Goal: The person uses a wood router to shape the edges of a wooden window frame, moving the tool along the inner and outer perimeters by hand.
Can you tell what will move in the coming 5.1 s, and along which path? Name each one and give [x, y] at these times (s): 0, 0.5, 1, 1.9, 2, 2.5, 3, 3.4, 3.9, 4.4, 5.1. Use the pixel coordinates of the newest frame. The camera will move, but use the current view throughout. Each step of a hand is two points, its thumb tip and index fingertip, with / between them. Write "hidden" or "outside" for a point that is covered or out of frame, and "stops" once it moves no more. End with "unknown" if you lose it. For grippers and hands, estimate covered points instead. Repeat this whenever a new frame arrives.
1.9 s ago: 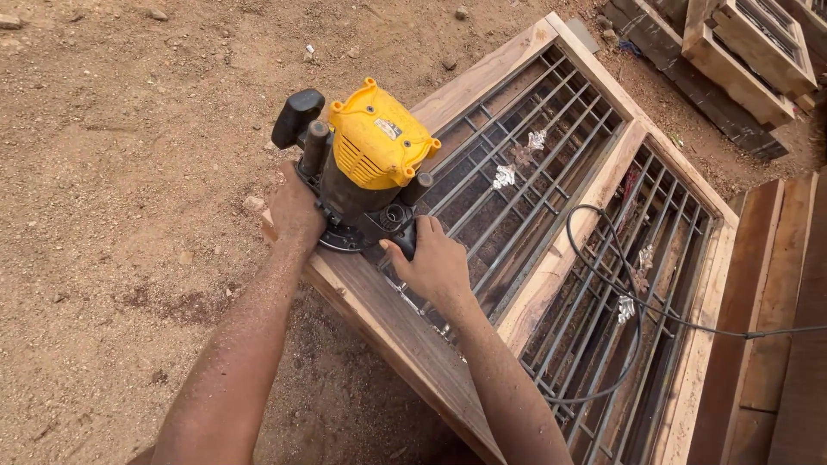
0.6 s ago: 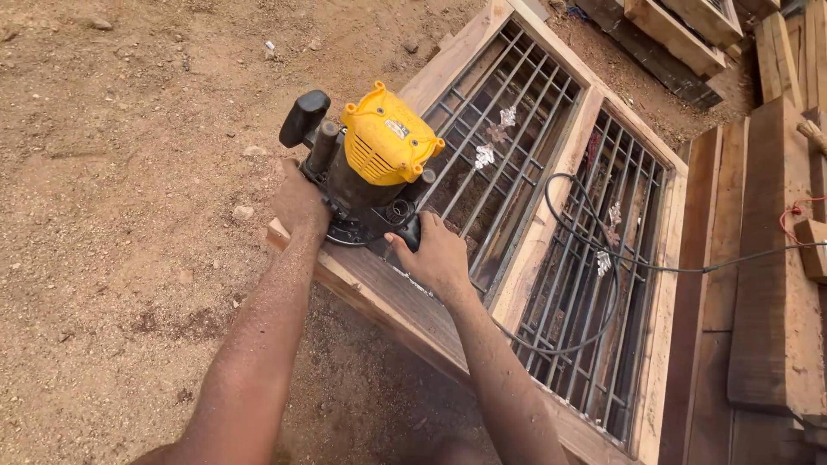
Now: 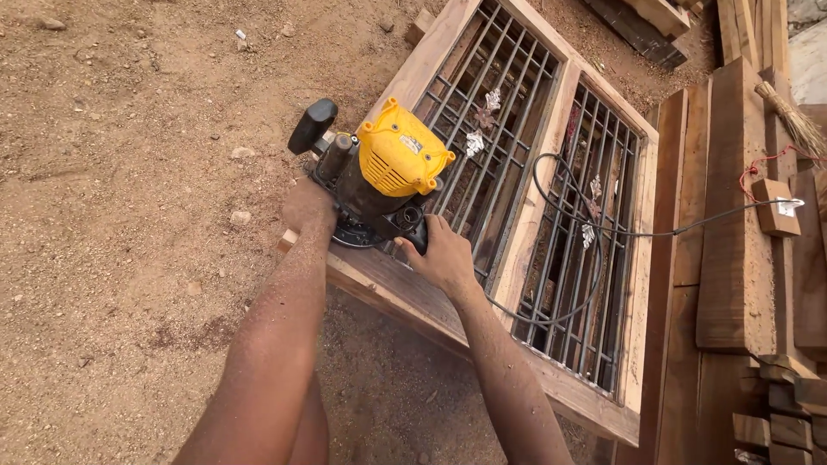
yellow and black wood router: [385, 177] [378, 170] [372, 170] [377, 168] [377, 165] [377, 163] [381, 160] [382, 159] [385, 156] stops
left hand: [317, 192]/[307, 190] [317, 189]/[310, 190] [317, 187]/[307, 187] [319, 184]/[309, 186] [318, 184]/[309, 186] [319, 183]/[310, 184] [323, 182]/[312, 181] [324, 179]/[315, 181] [326, 175]/[318, 177] [327, 172]/[320, 174] [329, 169]/[321, 170]
right hand: [399, 241]/[428, 219] [398, 240]/[428, 223] [397, 239]/[427, 226] [398, 236]/[429, 221] [399, 235]/[429, 221] [399, 234]/[429, 219] [400, 232]/[427, 221] [400, 230]/[427, 219] [401, 227]/[428, 218] [401, 225]/[428, 218] [404, 221]/[430, 213]

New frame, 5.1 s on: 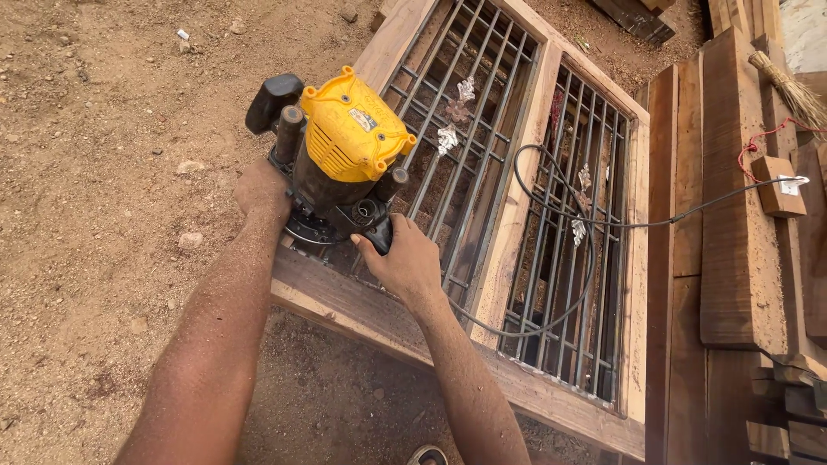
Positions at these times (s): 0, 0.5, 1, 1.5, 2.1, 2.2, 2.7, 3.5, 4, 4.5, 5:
yellow and black wood router: [339, 158] [333, 155] [324, 155] [324, 154] [324, 148] [324, 148] [326, 144] [330, 140] [327, 138] [327, 134] [330, 132]
left hand: [279, 182]/[271, 183] [277, 182]/[267, 182] [275, 181]/[263, 181] [277, 175]/[263, 177] [278, 173]/[266, 173] [279, 173]/[267, 174] [280, 172]/[267, 173] [282, 166]/[271, 166] stops
right hand: [358, 240]/[390, 227] [359, 236]/[392, 230] [360, 235]/[394, 227] [361, 232]/[395, 226] [360, 228]/[396, 225] [361, 228]/[396, 225] [363, 226]/[396, 221] [366, 220]/[397, 214] [366, 217]/[400, 214] [367, 214]/[399, 212] [368, 211]/[400, 208]

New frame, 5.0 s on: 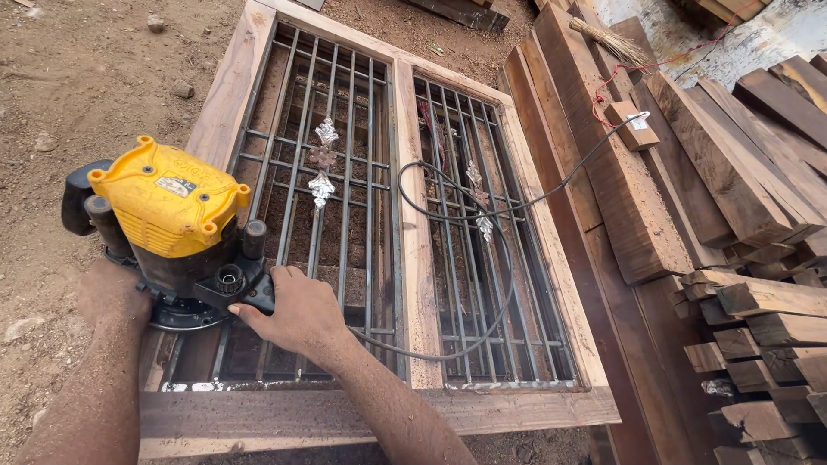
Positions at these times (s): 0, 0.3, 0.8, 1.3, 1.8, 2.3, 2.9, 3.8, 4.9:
yellow and black wood router: [173, 234] [174, 231] [175, 227] [176, 224] [175, 220] [176, 216] [193, 208] [207, 199] [216, 191]
left hand: [145, 280]/[124, 282] [141, 274]/[125, 281] [145, 269]/[129, 276] [146, 265]/[134, 273] [149, 264]/[133, 271] [148, 257]/[133, 266] [145, 250]/[139, 255] [152, 246]/[145, 251] [161, 236]/[158, 241]
right hand: [236, 313]/[280, 289] [237, 310]/[280, 286] [238, 307]/[280, 272] [239, 303]/[281, 279] [239, 299]/[283, 280] [239, 296]/[282, 279] [237, 289]/[277, 270] [242, 282]/[280, 263] [241, 274]/[280, 264]

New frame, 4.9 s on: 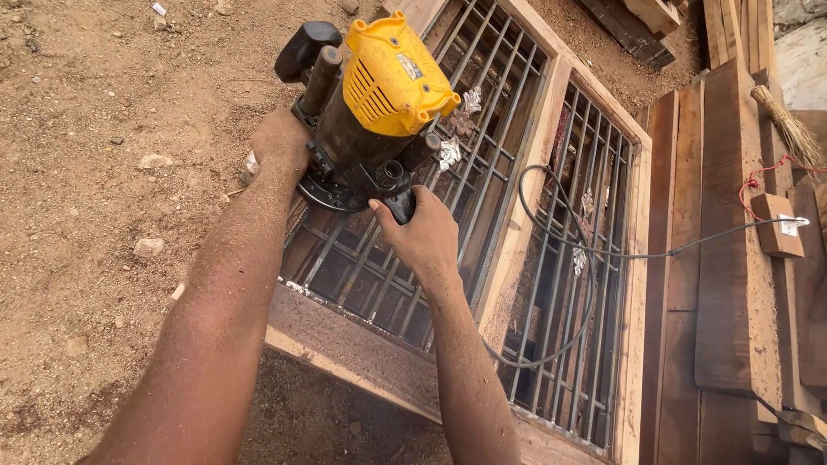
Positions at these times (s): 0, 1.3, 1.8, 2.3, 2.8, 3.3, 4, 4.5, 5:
yellow and black wood router: [371, 115] [376, 109] [378, 107] [378, 107] [379, 106] [381, 104] [386, 104] [393, 105] [407, 92]
left hand: [297, 135]/[291, 138] [302, 128]/[294, 131] [305, 129]/[297, 129] [306, 125]/[297, 126] [304, 124]/[295, 124] [307, 121]/[296, 121] [310, 112]/[298, 115] [314, 106]/[302, 111] [327, 100]/[317, 111]
right hand: [372, 204]/[404, 210] [378, 195]/[409, 202] [380, 190]/[410, 199] [382, 187]/[412, 194] [384, 184]/[415, 190] [385, 181]/[417, 188] [388, 176]/[419, 181] [391, 172]/[417, 179] [393, 169]/[423, 168]

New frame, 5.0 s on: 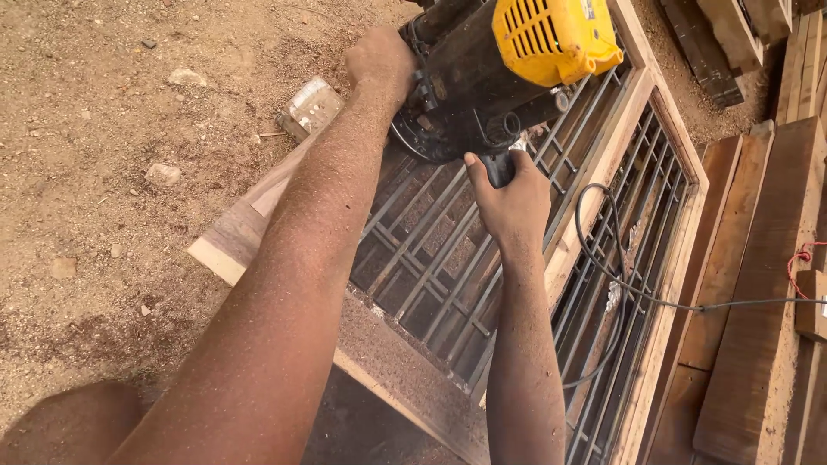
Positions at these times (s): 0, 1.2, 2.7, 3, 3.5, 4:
yellow and black wood router: [498, 68] [507, 72] [478, 52] [469, 55] [414, 139] [379, 167]
left hand: [396, 54]/[382, 64] [402, 52]/[391, 49] [397, 49]/[396, 36] [387, 56]/[381, 44] [331, 148]/[319, 139] [292, 185]/[261, 165]
right hand: [469, 157]/[498, 163] [477, 150]/[503, 158] [480, 167]/[505, 150] [476, 173]/[501, 156] [435, 276]/[457, 249] [394, 304]/[424, 281]

